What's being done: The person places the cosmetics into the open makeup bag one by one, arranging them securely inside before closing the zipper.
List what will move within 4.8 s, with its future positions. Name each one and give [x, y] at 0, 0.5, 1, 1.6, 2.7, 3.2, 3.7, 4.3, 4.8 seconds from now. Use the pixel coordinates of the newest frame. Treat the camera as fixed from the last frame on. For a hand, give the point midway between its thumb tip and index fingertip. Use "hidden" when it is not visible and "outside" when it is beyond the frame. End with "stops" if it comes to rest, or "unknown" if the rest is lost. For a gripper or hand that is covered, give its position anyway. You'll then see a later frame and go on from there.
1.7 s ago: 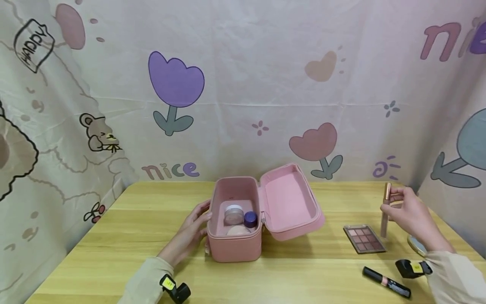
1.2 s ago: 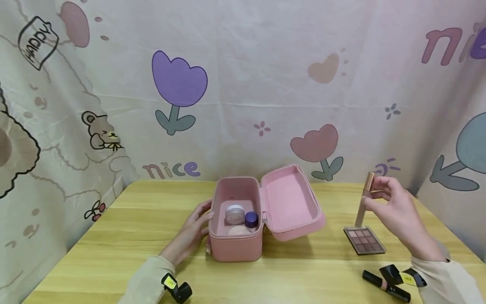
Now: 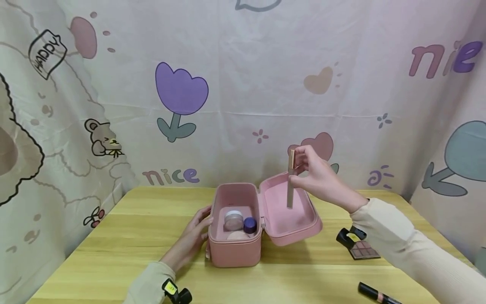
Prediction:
slim beige cosmetic tube with rose-gold cap: [291, 179] [277, 179] [269, 171] [256, 179] [225, 212] [221, 224] [221, 228] stops
right hand: [288, 168] [272, 166] [267, 158] [251, 165] [220, 197] [215, 210] [214, 222] [213, 211] [222, 207]

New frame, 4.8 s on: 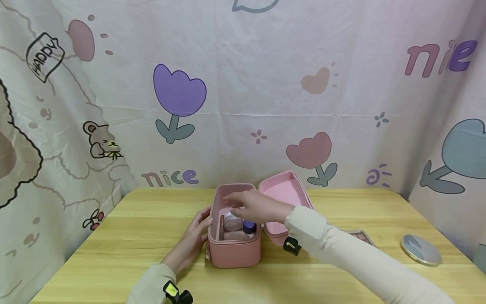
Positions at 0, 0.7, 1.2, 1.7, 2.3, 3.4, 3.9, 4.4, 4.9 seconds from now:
black mascara tube with pink band: hidden hidden hidden hidden [340, 246] [340, 245] [339, 247] [340, 239] [339, 213]
right hand: [221, 208] [281, 217] unknown

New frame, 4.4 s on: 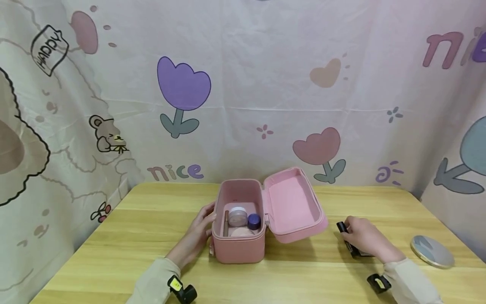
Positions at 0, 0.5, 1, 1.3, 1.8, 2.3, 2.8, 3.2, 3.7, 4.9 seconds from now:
black mascara tube with pink band: [347, 239] [346, 212] [345, 202] [337, 199] [303, 196] [284, 199] [260, 199] [240, 209] [230, 214] [222, 227]
right hand: [342, 234] [345, 210] [345, 200] [336, 197] [301, 195] [279, 196] [256, 197] [235, 203] [223, 207] [214, 230]

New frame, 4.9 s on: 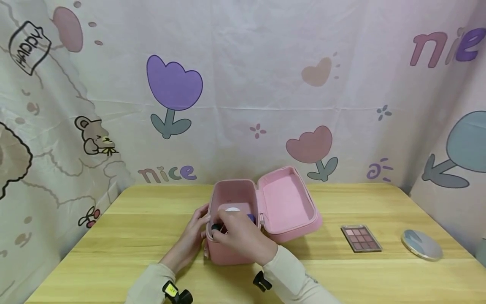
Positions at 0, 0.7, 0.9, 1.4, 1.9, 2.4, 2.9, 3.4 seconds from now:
right hand: [208, 232] [217, 214] [215, 211] [213, 222] [231, 224] [257, 203] [300, 192] [338, 187]

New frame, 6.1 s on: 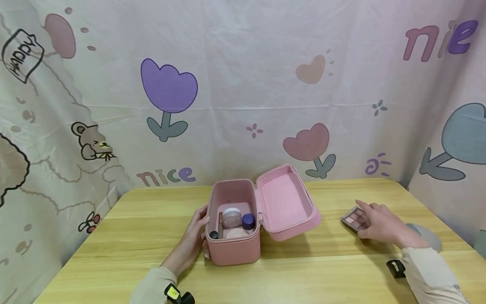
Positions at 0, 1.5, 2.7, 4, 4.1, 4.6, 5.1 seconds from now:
nine-color eyeshadow palette: [358, 220] [352, 203] [345, 197] [334, 193] [332, 193] [319, 193] [308, 189]
right hand: [357, 220] [353, 201] [351, 192] [341, 190] [338, 191] [326, 192] [314, 187]

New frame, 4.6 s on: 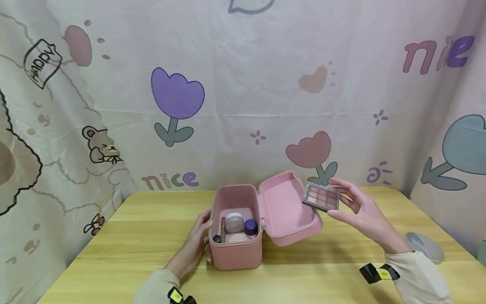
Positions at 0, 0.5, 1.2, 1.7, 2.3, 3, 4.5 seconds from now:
nine-color eyeshadow palette: [320, 198] [311, 193] [303, 190] [297, 190] [294, 187] [288, 178] [249, 168]
right hand: [328, 197] [316, 192] [307, 189] [300, 189] [296, 187] [291, 178] [248, 165]

